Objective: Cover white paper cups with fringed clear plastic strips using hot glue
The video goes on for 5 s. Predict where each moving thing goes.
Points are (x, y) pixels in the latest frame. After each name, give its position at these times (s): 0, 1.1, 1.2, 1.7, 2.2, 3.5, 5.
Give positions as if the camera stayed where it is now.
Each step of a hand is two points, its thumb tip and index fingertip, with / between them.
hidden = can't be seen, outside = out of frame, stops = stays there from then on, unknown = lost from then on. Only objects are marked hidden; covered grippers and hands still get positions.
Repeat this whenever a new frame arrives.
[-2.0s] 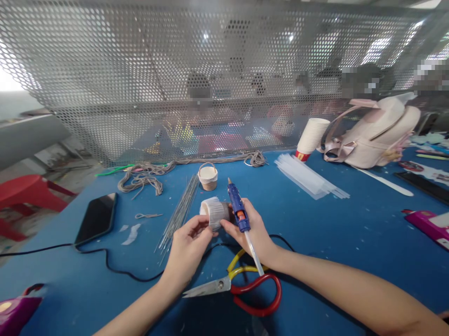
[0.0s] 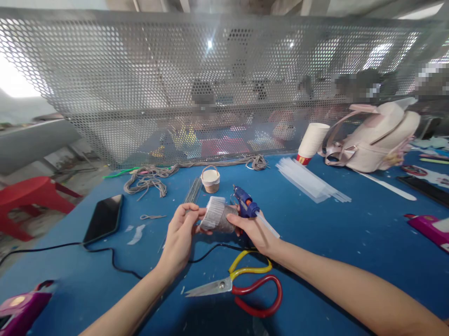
blue hot glue gun: (246, 203) (247, 210) (246, 217) (236, 244) (246, 208) (241, 209) (254, 208)
left hand: (199, 209)/(198, 210) (199, 206)/(198, 206) (197, 205)/(197, 205) (206, 212)/(209, 216) (206, 217)/(210, 218) (210, 221)/(212, 217) (182, 228)/(182, 233)
right hand: (227, 215)/(226, 214) (228, 227)/(233, 202) (228, 230)/(232, 204) (230, 241)/(222, 233) (233, 218)/(233, 204) (232, 220)/(231, 213) (270, 213)/(259, 210)

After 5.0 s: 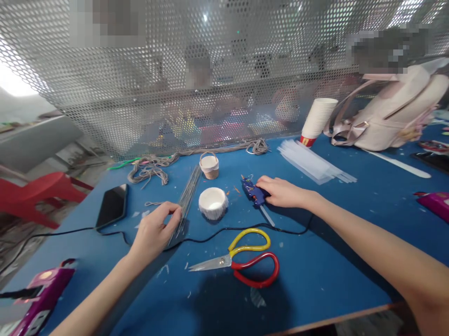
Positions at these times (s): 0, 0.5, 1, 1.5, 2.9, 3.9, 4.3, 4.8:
left hand: (180, 212)/(182, 217) (170, 217)/(175, 217) (171, 237)/(169, 237) (182, 239)/(171, 242) (196, 286)/(191, 265) (96, 256)/(78, 287) (58, 303)/(55, 312) (142, 240)/(151, 222)
right hand: (269, 196)/(258, 194) (269, 192)/(255, 189) (248, 202)/(234, 199) (203, 246)/(190, 243) (181, 288)/(191, 288) (186, 273)/(193, 276) (170, 295)/(182, 291) (222, 223)/(218, 195)

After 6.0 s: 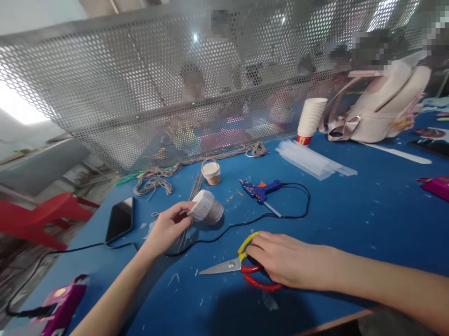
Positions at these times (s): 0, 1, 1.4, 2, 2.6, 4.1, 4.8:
twine-wrapped paper cup with plastic fringe: (207, 208) (208, 214) (212, 203) (213, 205) (211, 210) (193, 222) (195, 223)
red and yellow handled scissors: (245, 263) (235, 196) (234, 195) (232, 198) (231, 202) (228, 217) (228, 217)
left hand: (194, 216)/(196, 213) (187, 221)/(193, 219) (191, 216)/(202, 209) (205, 218)/(208, 221) (209, 219)/(207, 223) (187, 215)/(194, 220) (182, 222)/(199, 214)
right hand: (267, 262)/(254, 262) (221, 209)/(229, 201) (224, 209)/(234, 186) (218, 213)/(230, 190) (219, 216)/(229, 191) (223, 223)/(222, 212) (226, 220)/(224, 216)

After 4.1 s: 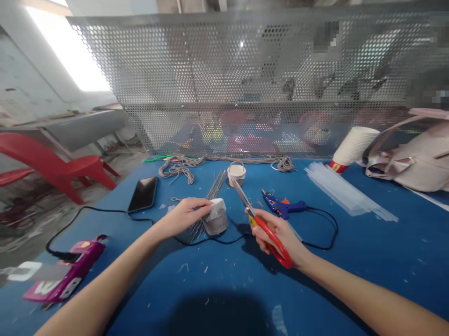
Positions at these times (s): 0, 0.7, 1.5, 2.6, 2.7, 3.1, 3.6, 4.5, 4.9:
twine-wrapped paper cup with plastic fringe: (215, 217) (217, 218) (225, 223) (239, 209) (239, 210) (235, 214) (239, 210) (226, 215) (209, 203)
red and yellow handled scissors: (257, 223) (256, 222) (257, 222) (271, 211) (271, 211) (264, 216) (265, 214) (260, 212) (267, 263)
left hand: (212, 208)/(215, 214) (205, 213)/(220, 210) (218, 211)/(220, 219) (222, 213)/(229, 209) (223, 216)/(232, 211) (231, 217)/(228, 223) (229, 213)/(229, 209) (223, 203)/(224, 208) (209, 191)/(210, 200)
right hand: (250, 228)/(245, 215) (251, 225)/(246, 220) (250, 223)/(248, 218) (253, 222)/(265, 205) (253, 222)/(264, 204) (246, 228)/(257, 209) (247, 225)/(260, 204) (253, 223)/(255, 202) (277, 271)/(258, 253)

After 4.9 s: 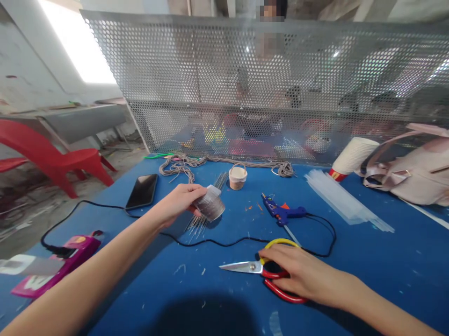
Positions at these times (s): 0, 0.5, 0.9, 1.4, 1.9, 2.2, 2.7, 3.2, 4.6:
twine-wrapped paper cup with plastic fringe: (210, 203) (236, 216) (237, 228) (239, 232) (237, 221) (237, 223) (237, 222) (237, 222) (232, 200)
left hand: (212, 192)/(212, 200) (233, 204)/(240, 213) (235, 218)/(241, 227) (243, 219)/(243, 230) (232, 217)/(246, 216) (236, 220)/(248, 218) (241, 211)/(239, 222) (241, 217)/(238, 221) (231, 195)/(229, 200)
right hand: (275, 276)/(257, 257) (254, 223)/(249, 227) (245, 224)/(243, 228) (243, 228)/(242, 230) (244, 223)/(238, 221) (245, 223)/(240, 223) (247, 227)/(238, 226) (249, 227)/(237, 224) (268, 276)/(266, 278)

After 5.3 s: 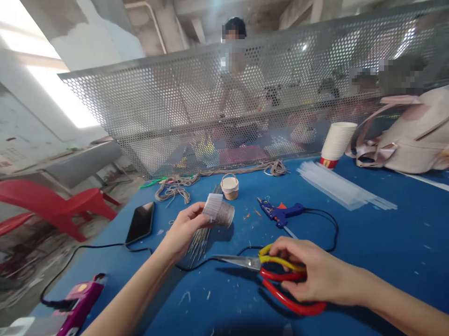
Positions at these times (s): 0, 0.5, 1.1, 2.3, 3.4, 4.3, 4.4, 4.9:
twine-wrapped paper cup with plastic fringe: (219, 211) (223, 210) (238, 227) (242, 230) (228, 213) (227, 222) (227, 223) (228, 227)
red and yellow handled scissors: (266, 265) (281, 241) (270, 216) (272, 218) (276, 237) (273, 247) (272, 248) (272, 252)
left hand: (213, 216)/(217, 212) (216, 227)/(216, 227) (222, 241)/(231, 244) (225, 249)/(241, 241) (219, 227)/(228, 209) (217, 218)/(221, 208) (217, 218)/(222, 209) (218, 223)/(226, 212)
right hand: (287, 287)/(269, 263) (275, 264)/(268, 236) (258, 227)/(261, 207) (260, 231)/(264, 209) (265, 246)/(261, 231) (263, 260)/(262, 247) (263, 261)/(262, 247) (264, 268)/(261, 251)

